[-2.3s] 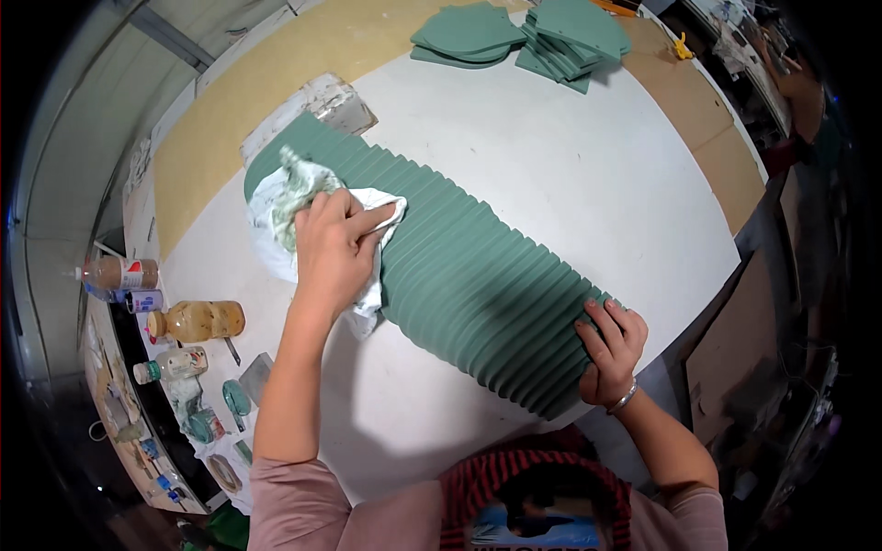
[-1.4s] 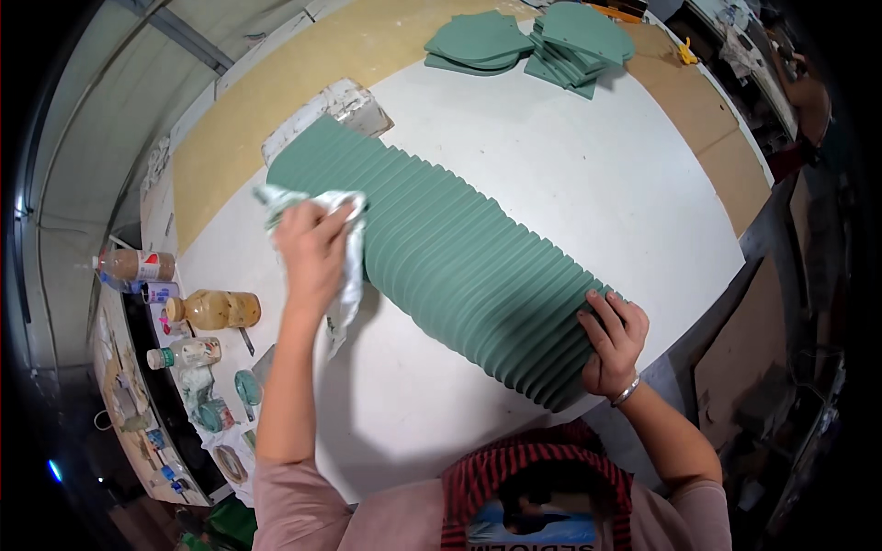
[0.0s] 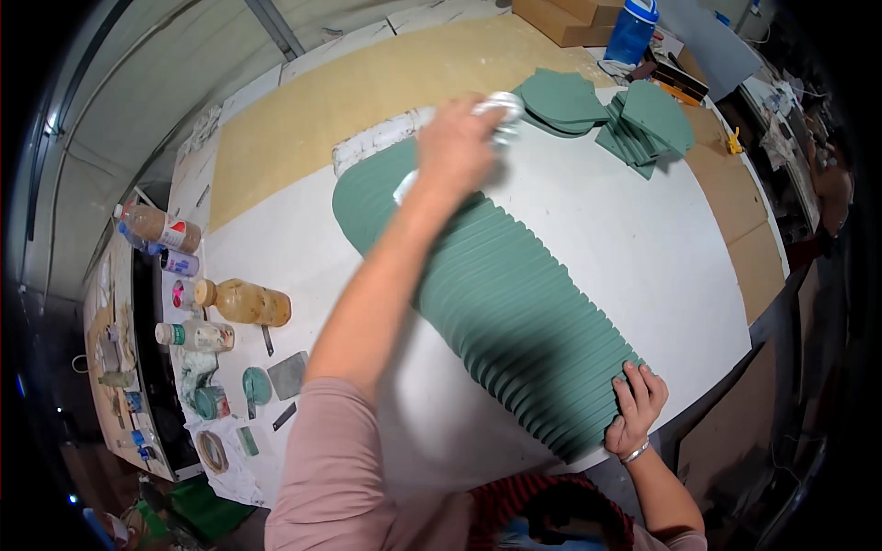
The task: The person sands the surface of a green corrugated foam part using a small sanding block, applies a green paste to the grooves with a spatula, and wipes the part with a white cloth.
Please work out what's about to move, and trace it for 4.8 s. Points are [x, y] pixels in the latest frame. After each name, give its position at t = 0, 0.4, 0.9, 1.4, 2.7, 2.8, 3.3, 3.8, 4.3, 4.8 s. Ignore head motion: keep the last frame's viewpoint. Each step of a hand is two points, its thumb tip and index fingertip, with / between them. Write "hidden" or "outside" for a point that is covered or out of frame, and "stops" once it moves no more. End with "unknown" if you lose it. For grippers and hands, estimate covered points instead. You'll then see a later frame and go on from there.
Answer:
white cloth with green stains: [489, 121] [333, 178] [344, 171] [354, 163] [346, 169] [337, 172] [348, 237] [357, 215] [388, 202] [344, 271]
left hand: [483, 140]/[503, 119] [312, 176]/[331, 163] [336, 184]/[359, 166] [369, 179]/[395, 168] [393, 162]/[404, 146] [373, 167]/[380, 151] [402, 229]/[403, 212] [404, 238]/[406, 228] [470, 188]/[477, 176] [342, 254]/[340, 238]

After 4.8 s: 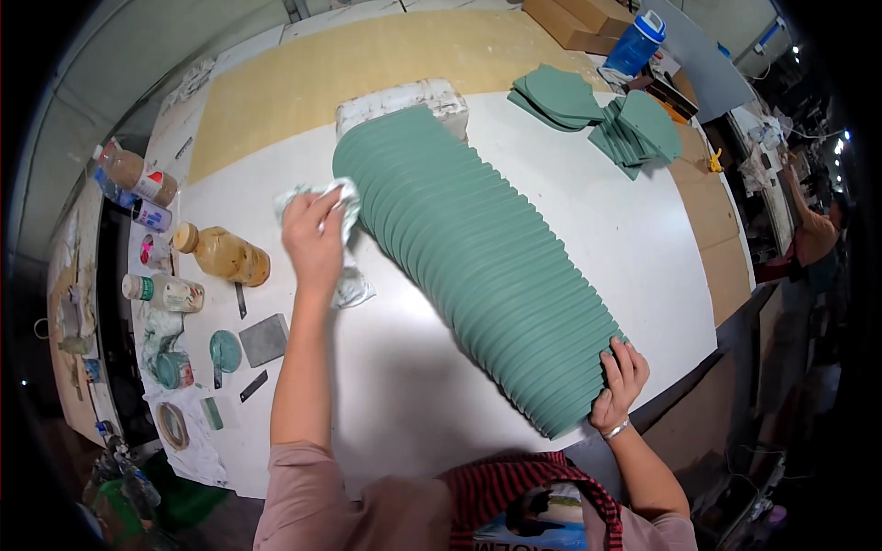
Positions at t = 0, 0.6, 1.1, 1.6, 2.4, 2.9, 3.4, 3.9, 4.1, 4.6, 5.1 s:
white cloth with green stains: [335, 231] [342, 192] [374, 351] stops
metal blade spatula: [218, 372] [218, 372] [218, 372] [218, 372] [217, 365] [226, 361] [225, 362] [225, 362] [235, 355] [219, 338] [245, 256]
left hand: [337, 213]/[337, 196] [392, 187]/[388, 180] [339, 361]/[337, 356] [222, 401]/[222, 398] [214, 373]/[215, 377] [223, 366]/[225, 371] [223, 368]/[225, 374] [222, 367]/[226, 370] [232, 363]/[234, 365] [222, 351]/[227, 355] [237, 280]/[241, 283]
right hand: [604, 386]/[605, 355] [603, 386]/[606, 353] [604, 378]/[607, 340] [620, 363]/[622, 323] stops

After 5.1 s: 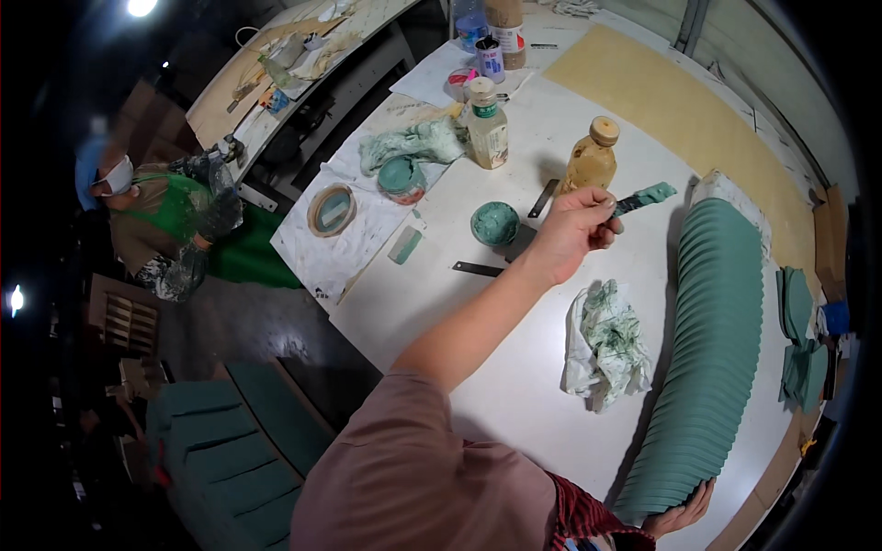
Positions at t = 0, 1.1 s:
metal blade spatula: [639, 200] [751, 226]
left hand: [608, 202]/[609, 208] [734, 195]/[734, 193]
right hand: [684, 506]/[708, 482] [656, 515]/[667, 501]

